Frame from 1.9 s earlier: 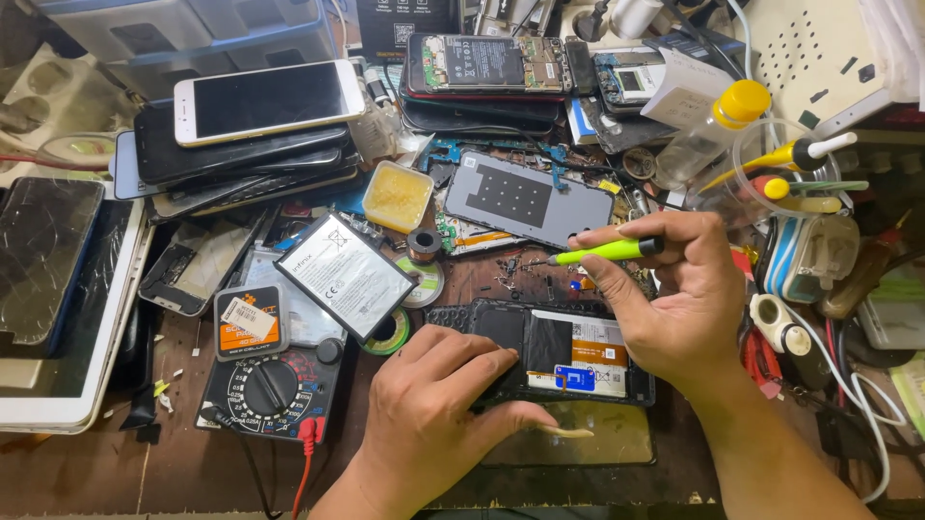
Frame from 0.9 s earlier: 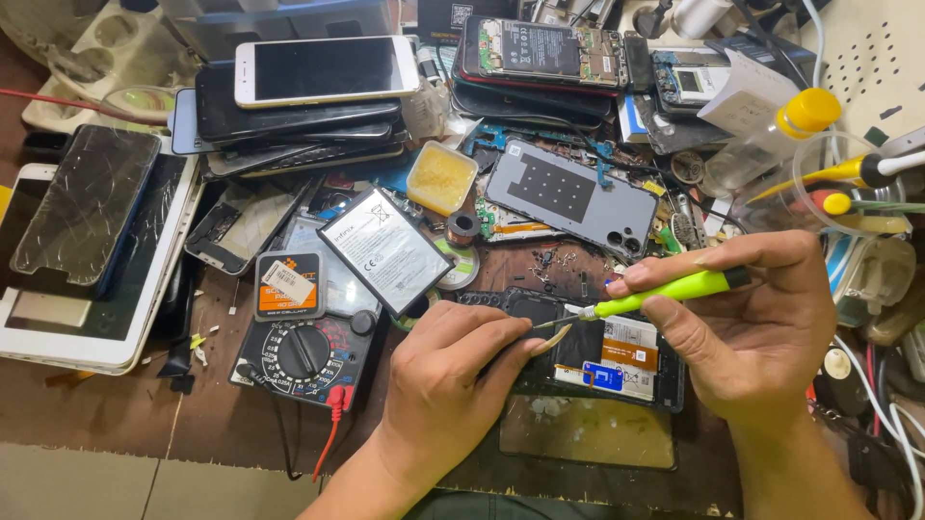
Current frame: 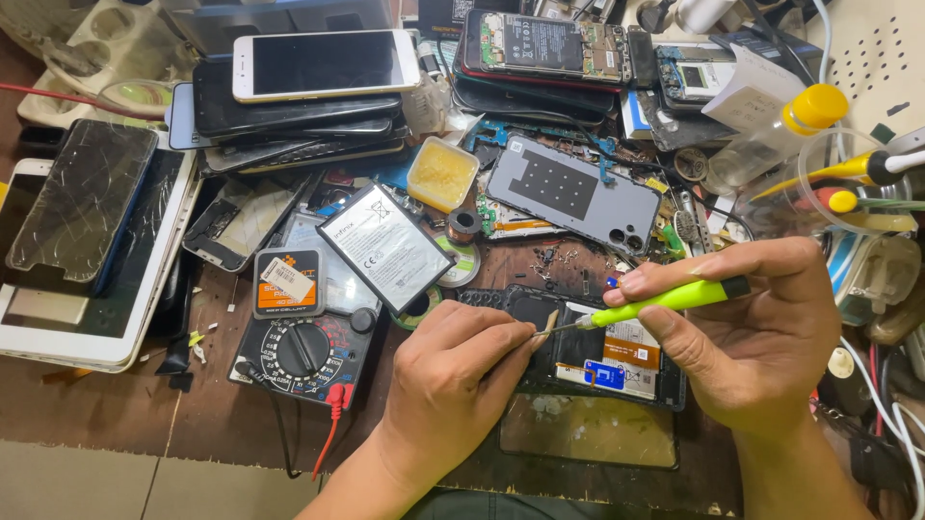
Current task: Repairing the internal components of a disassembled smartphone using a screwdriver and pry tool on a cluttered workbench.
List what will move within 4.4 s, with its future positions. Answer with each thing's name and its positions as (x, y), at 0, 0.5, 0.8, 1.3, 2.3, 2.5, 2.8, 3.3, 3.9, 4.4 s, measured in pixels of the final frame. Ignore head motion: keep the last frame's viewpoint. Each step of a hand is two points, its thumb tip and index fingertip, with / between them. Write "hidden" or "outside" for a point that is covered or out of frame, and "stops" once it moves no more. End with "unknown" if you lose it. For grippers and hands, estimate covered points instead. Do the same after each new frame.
lime green precision screwdriver: (658, 303) (654, 305) (653, 307) (636, 328) (628, 329) (622, 330) (618, 331) (617, 331) (594, 341) (605, 338)
left hand: (531, 335)/(526, 335) (531, 333)/(529, 334) (528, 335)/(528, 335) (532, 340)/(533, 337) (496, 329)/(520, 324) (490, 321)/(510, 335) (491, 323)/(508, 339) (491, 321)/(505, 344) (496, 323)/(501, 351) (494, 322)/(511, 338)
right hand: (651, 315)/(710, 272) (645, 315)/(706, 276) (642, 319)/(700, 281) (620, 350)/(689, 293) (606, 348)/(665, 290) (601, 347)/(641, 294) (595, 347)/(639, 291) (594, 347)/(642, 294) (616, 350)/(637, 329) (607, 350)/(663, 331)

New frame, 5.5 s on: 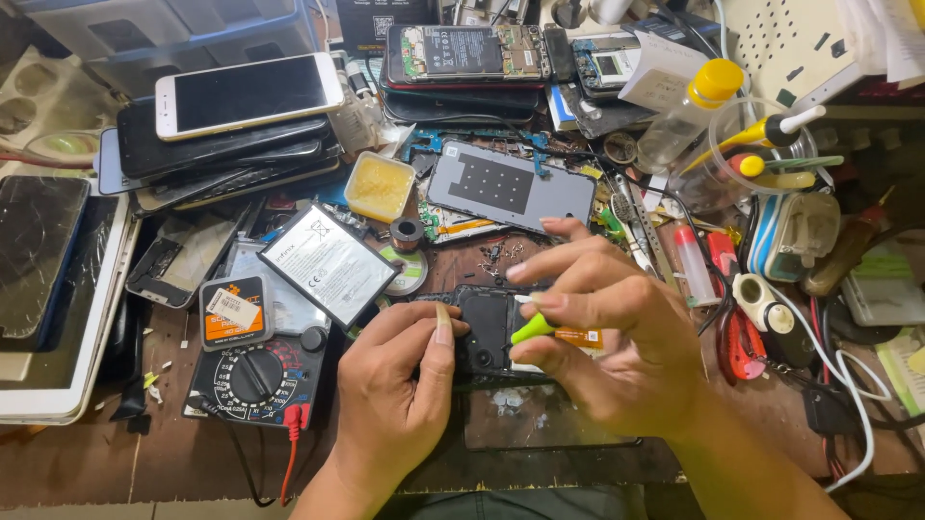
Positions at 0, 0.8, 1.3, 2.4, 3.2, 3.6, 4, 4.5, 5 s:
lime green precision screwdriver: (530, 329) (528, 329) (519, 332) (601, 223) (605, 221) (619, 217) (609, 222) (609, 223) (583, 258)
left hand: (439, 326)/(460, 346) (440, 324)/(459, 353) (439, 324)/(460, 347) (441, 332)/(466, 337) (441, 332)/(463, 340) (442, 331)/(464, 338) (442, 330)/(465, 338) (441, 332)/(466, 336) (472, 334)/(464, 312)
right hand: (521, 351)/(556, 315) (506, 349)/(552, 320) (518, 353)/(534, 320) (599, 219)/(661, 201) (604, 214)/(663, 200) (615, 204)/(675, 193) (605, 210)/(660, 195) (605, 212)/(662, 199) (601, 239)/(648, 209)

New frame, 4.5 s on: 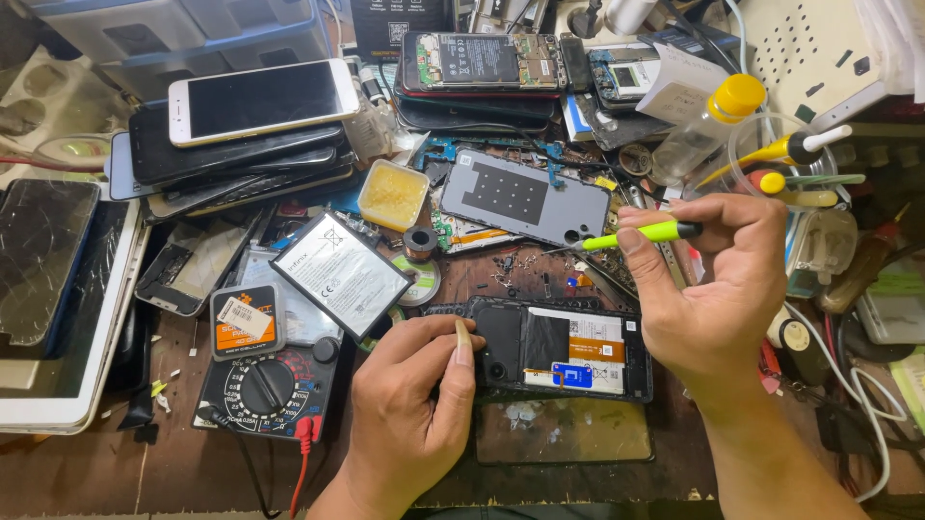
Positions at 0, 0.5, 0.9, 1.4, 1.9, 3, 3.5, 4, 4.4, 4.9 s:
lime green precision screwdriver: (630, 237) (602, 271) (579, 285) (582, 285) (583, 307) (579, 308) (582, 308) (581, 307) (576, 313) (567, 322)
left hand: (459, 346)/(483, 349) (488, 347)/(481, 324) (488, 347)/(481, 330) (487, 344)/(478, 345) (484, 343)/(476, 347) (484, 343)/(475, 344) (484, 343)/(475, 347) (484, 341)/(476, 348) (483, 343)/(477, 347) (489, 345)/(483, 343)
right hand: (627, 225)/(687, 214) (622, 253)/(670, 224) (589, 271)/(632, 239) (593, 268)/(638, 238) (591, 304)/(654, 270) (584, 305)/(639, 273) (586, 305)/(645, 272) (582, 302)/(638, 271) (574, 315)/(615, 281) (544, 348)/(594, 287)

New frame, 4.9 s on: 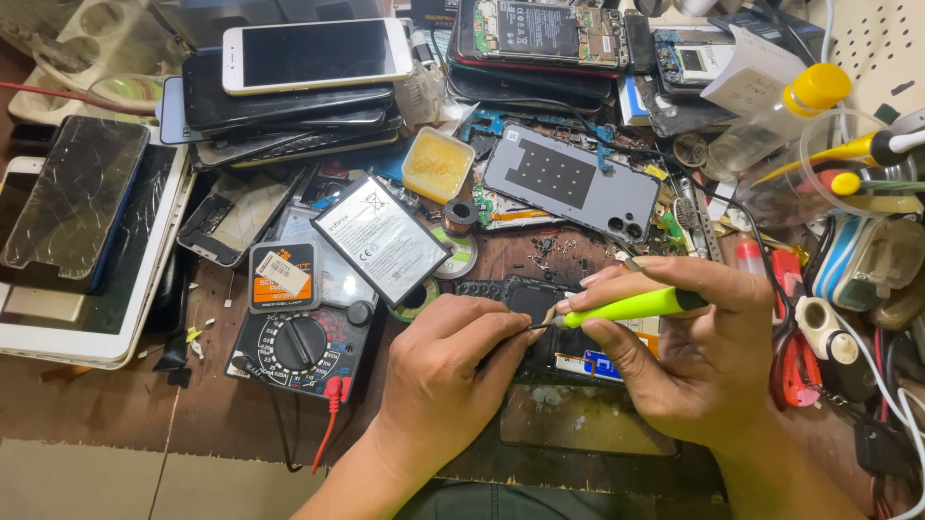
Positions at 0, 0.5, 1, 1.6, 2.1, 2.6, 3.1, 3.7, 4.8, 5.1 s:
lime green precision screwdriver: (622, 309) (674, 303) (618, 336) (610, 336) (608, 338) (602, 355) stops
left hand: (532, 326)/(524, 323) (486, 311)/(515, 287) (471, 297)/(504, 295) (474, 300)/(504, 301) (474, 299)/(504, 307) (477, 300)/(502, 312) (479, 301)/(504, 312) (480, 300)/(506, 307) stops
right hand: (591, 333)/(658, 274) (637, 310)/(750, 267) (590, 352)/(650, 296) (585, 357)/(638, 297) (586, 358)/(634, 299) (603, 379)/(667, 352) (601, 379)/(656, 352) (589, 388)/(660, 356) (579, 386)/(652, 363) (586, 382)/(643, 358)

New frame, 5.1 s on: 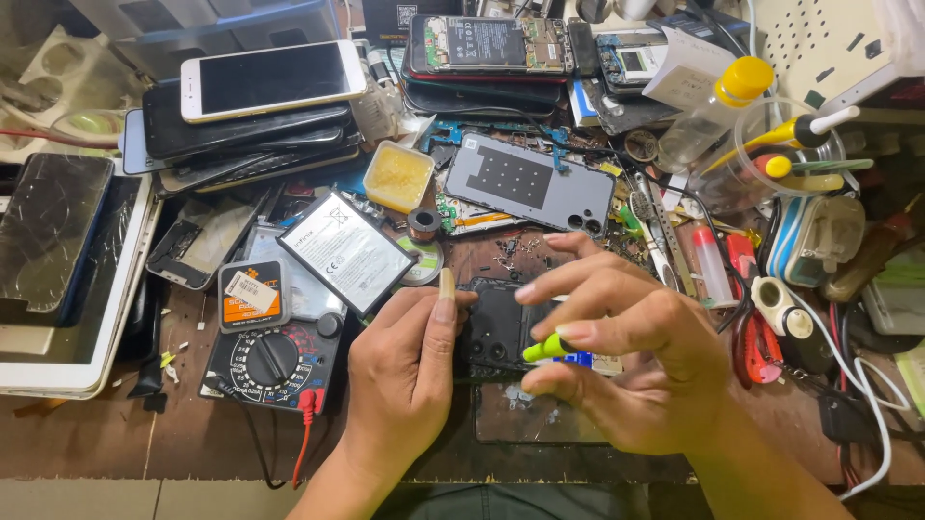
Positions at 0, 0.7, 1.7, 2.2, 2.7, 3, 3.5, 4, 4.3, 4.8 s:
lime green precision screwdriver: (546, 348) (542, 358) (646, 218) (629, 221) (637, 222) (633, 234) (596, 265) (593, 269) (589, 279) (590, 279)
left hand: (440, 305)/(472, 304) (441, 306)/(471, 308) (444, 306)/(476, 303) (445, 304)/(475, 306) (455, 306)/(475, 302) (485, 317)/(476, 297) stops
right hand: (537, 372)/(580, 343) (519, 377)/(570, 353) (619, 219)/(685, 195) (606, 221)/(659, 198) (610, 224)/(669, 200) (613, 239)/(675, 207) (587, 273)/(635, 232) (584, 277)/(632, 236) (580, 289)/(632, 243) (578, 292)/(629, 245)

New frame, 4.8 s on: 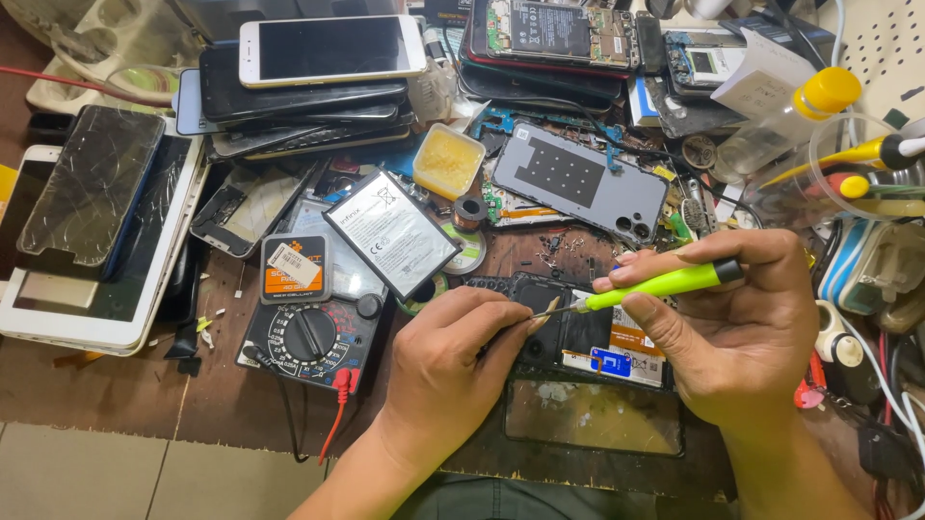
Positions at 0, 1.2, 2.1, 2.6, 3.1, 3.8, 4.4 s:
lime green precision screwdriver: (647, 289) (639, 297) (606, 330) (597, 333) (597, 333) (570, 346) (554, 352)
left hand: (531, 316)/(521, 316) (536, 320)/(528, 318) (445, 287)/(488, 307) (455, 291)/(491, 316) (460, 290)/(489, 324) (462, 292)/(490, 328) (472, 300)/(503, 321)
right hand: (632, 300)/(694, 258) (611, 310)/(680, 265) (587, 346)/(674, 314) (578, 351)/(644, 309) (578, 351)/(644, 309) (596, 356)/(599, 324) (564, 369)/(580, 355)

